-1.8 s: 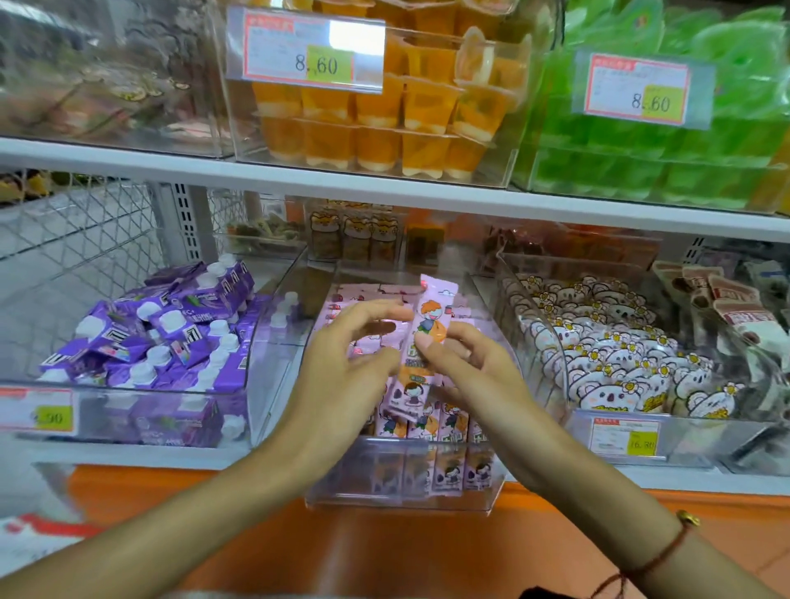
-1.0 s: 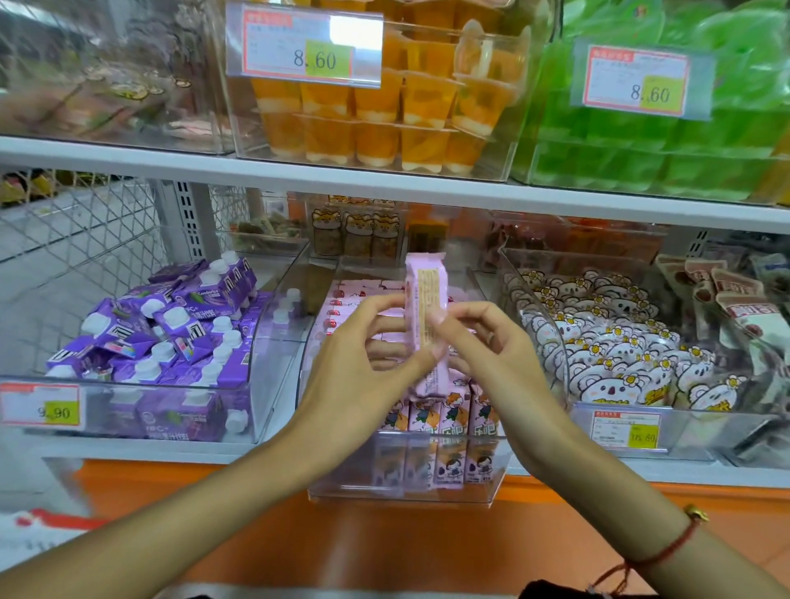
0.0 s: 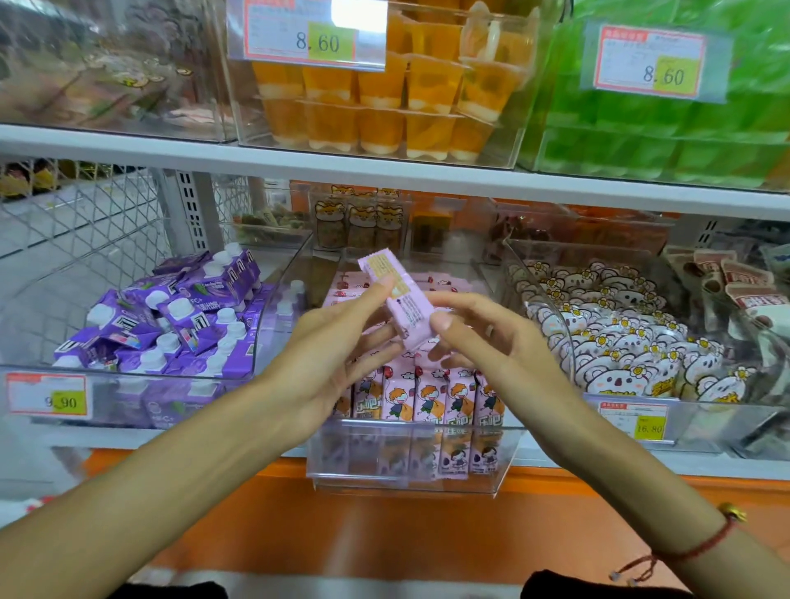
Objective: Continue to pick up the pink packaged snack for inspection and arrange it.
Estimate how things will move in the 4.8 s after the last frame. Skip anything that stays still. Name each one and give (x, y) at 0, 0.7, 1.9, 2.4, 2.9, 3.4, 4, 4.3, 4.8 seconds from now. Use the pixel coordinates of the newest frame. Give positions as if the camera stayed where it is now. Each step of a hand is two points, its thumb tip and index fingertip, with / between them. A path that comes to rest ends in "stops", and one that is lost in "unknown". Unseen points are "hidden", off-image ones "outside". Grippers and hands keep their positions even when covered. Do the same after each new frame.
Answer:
pink cartoon snack packet: (399, 298) (460, 288) (441, 288) hidden hidden hidden hidden hidden hidden
left hand: (400, 285)/(419, 298) (441, 323)/(432, 268) (450, 289)/(445, 254) (457, 312)/(449, 310) (465, 284)/(462, 283) (424, 288)/(426, 253) (442, 324)/(440, 300) (453, 333)/(443, 295) (441, 291)/(451, 303)
right hand: (438, 321)/(417, 292) (501, 272)/(492, 263) (434, 378)/(418, 346) (507, 338)/(503, 311) (511, 329)/(506, 304) (447, 301)/(442, 285) (462, 296)/(439, 280) (444, 311)/(460, 290) (461, 288)/(448, 284)

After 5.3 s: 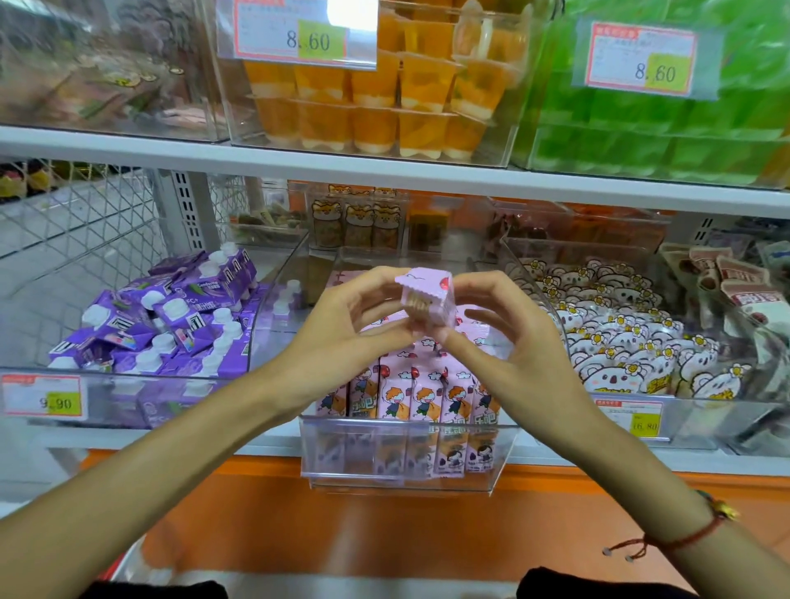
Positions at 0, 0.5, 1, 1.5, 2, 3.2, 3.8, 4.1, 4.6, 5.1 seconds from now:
pink cartoon snack packet: (427, 298) (439, 284) (415, 275) (430, 297) (441, 330) hidden hidden hidden hidden hidden
pink cartoon snack packet: hidden hidden hidden hidden hidden (415, 316) (431, 311) (436, 310) (443, 340) (441, 299)
left hand: (418, 338)/(429, 287) (422, 292)/(379, 214) (404, 283)/(398, 250) (446, 311)/(437, 276) (451, 324)/(440, 326) (380, 266)/(388, 263) (447, 342)/(432, 295) (434, 333)/(437, 295) (442, 322)/(449, 330) (436, 332)/(433, 289)
right hand: (435, 330)/(433, 292) (466, 300)/(475, 266) (466, 339)/(461, 313) (449, 383)/(436, 348) (452, 388)/(437, 356) (438, 315)/(428, 281) (426, 316)/(434, 312) (444, 309)/(439, 281) (450, 300)/(446, 311) (448, 315)/(453, 272)

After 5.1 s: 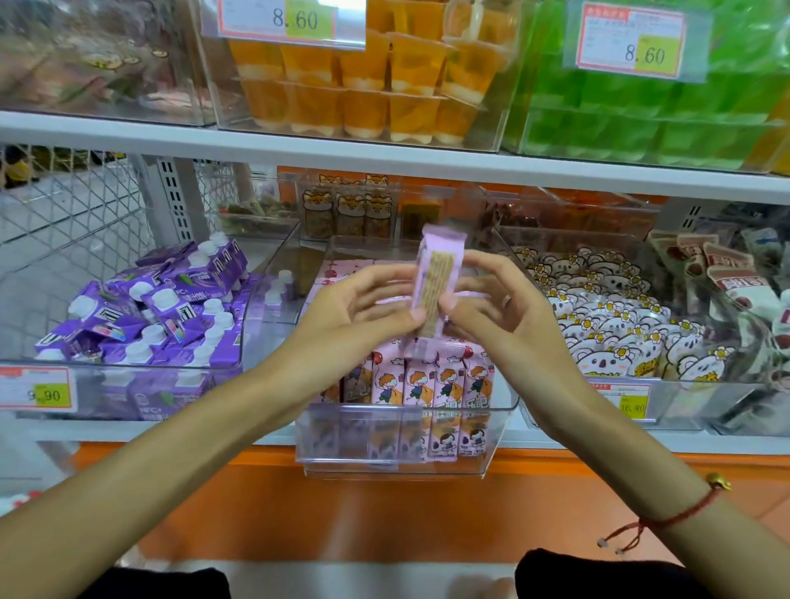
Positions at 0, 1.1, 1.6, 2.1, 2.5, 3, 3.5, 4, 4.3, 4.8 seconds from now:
pink cartoon snack packet: (433, 284) (458, 279) (415, 301) (441, 310) hidden hidden hidden hidden hidden hidden
pink cartoon snack packet: hidden hidden hidden hidden hidden (447, 311) (403, 306) (426, 311) (429, 296) (433, 304)
left hand: (428, 317)/(426, 275) (416, 309)/(423, 256) (415, 309)/(424, 275) (446, 317)/(445, 286) (450, 320)/(451, 318) (443, 264)/(436, 274) (369, 235)/(376, 254) (411, 295)/(415, 268) (441, 326)/(424, 265) (446, 331)/(437, 280)
right hand: (440, 300)/(445, 257) (497, 266)/(493, 261) (438, 355)/(427, 326) (444, 364)/(432, 337) (457, 365)/(445, 350) (453, 357)/(442, 342) (441, 296)/(435, 272) (425, 297)/(417, 295) (449, 290)/(428, 284) (431, 306)/(448, 286)

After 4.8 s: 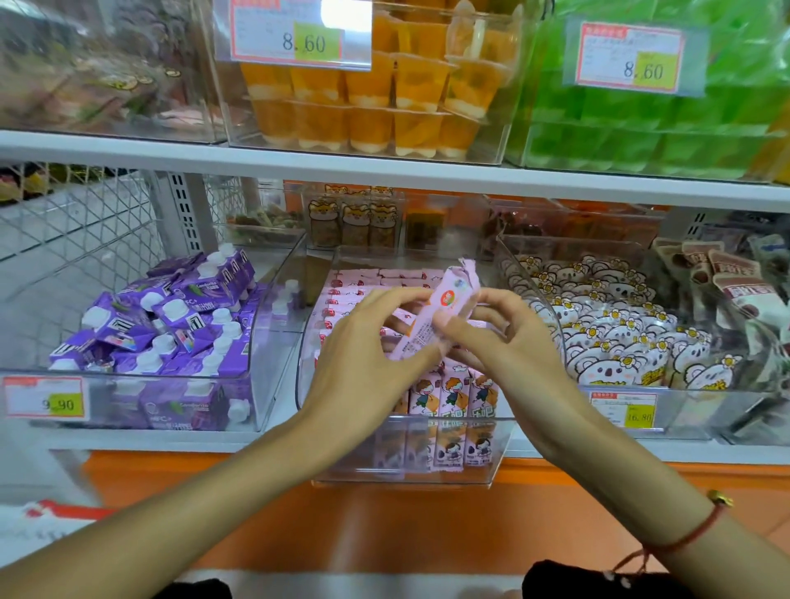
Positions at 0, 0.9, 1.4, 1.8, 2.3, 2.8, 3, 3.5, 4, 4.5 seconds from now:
pink cartoon snack packet: (438, 314) (427, 305) (425, 287) (464, 281) (418, 319) (451, 305) (452, 325) hidden hidden hidden
pink cartoon snack packet: (452, 415) (452, 415) (452, 415) (452, 415) (452, 415) (452, 415) (452, 415) (452, 415) (471, 325) (445, 311)
left hand: (451, 341)/(442, 291) (425, 314)/(433, 292) (433, 304)/(420, 284) (427, 317)/(425, 261) (422, 311)/(421, 274) (463, 288)/(452, 266) (461, 330)/(453, 306) (450, 341)/(446, 326) (440, 337)/(435, 303) (441, 326)/(425, 298)
right hand: (437, 316)/(453, 296) (442, 324)/(439, 286) (431, 333)/(435, 276) (498, 281)/(499, 257) (467, 343)/(462, 329) (449, 368)/(442, 352) (459, 370)/(451, 355) (459, 371)/(462, 359) (502, 275)/(504, 275) (483, 280)/(480, 270)

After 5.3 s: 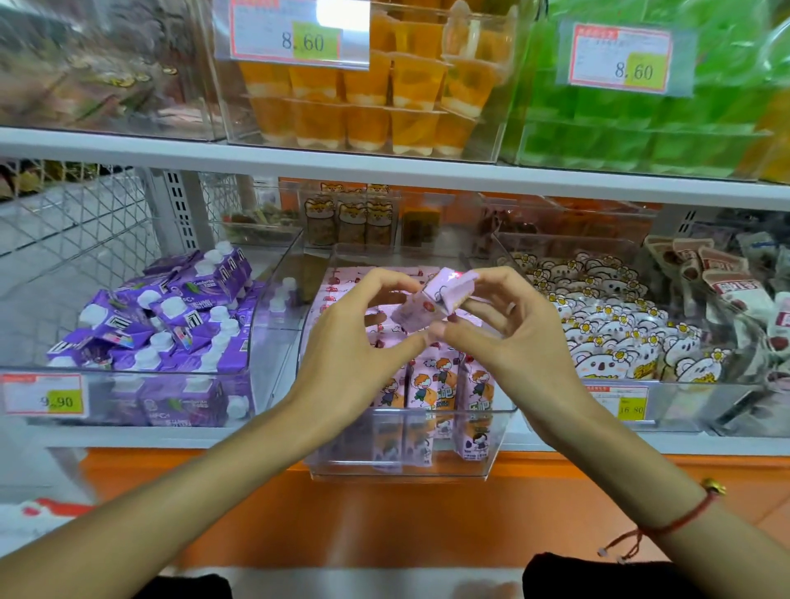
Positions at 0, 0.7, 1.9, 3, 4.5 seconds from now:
pink cartoon snack packet: (434, 300) (431, 312) (442, 293) (449, 410) (449, 410)
pink cartoon snack packet: hidden hidden hidden (431, 278) (416, 312)
left hand: (447, 329)/(427, 289) (421, 287)/(425, 300) (425, 276)/(422, 245) (444, 275)/(450, 267) (381, 262)/(390, 262)
right hand: (432, 328)/(448, 290) (443, 293)/(421, 283) (479, 318)/(472, 296) (508, 338)/(503, 325) (429, 316)/(417, 305)

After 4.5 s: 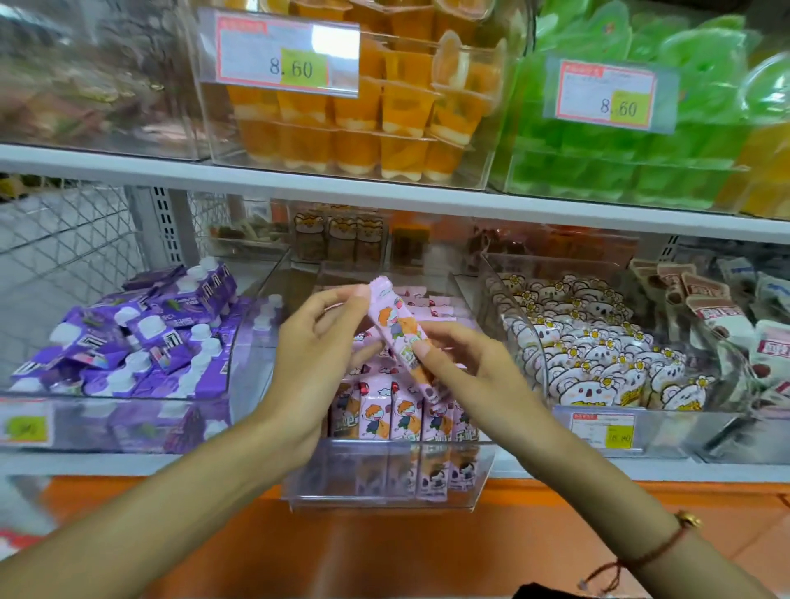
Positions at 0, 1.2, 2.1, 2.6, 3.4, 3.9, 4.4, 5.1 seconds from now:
pink cartoon snack packet: (402, 338) (408, 306) (406, 305) (416, 289) (431, 279) (438, 280) hidden hidden
left hand: (367, 288)/(376, 287) (410, 318)/(399, 275) (413, 327)/(380, 268) (402, 311)/(393, 272) (452, 276)/(426, 273) (449, 269)/(427, 276) (438, 296)/(440, 297) (389, 236)/(390, 236)
right hand: (416, 343)/(404, 330) (440, 313)/(414, 297) (428, 333)/(426, 300) (498, 304)/(499, 295) (469, 379)/(474, 320) (467, 380)/(474, 321) (492, 364)/(483, 353) (481, 324)/(476, 310)

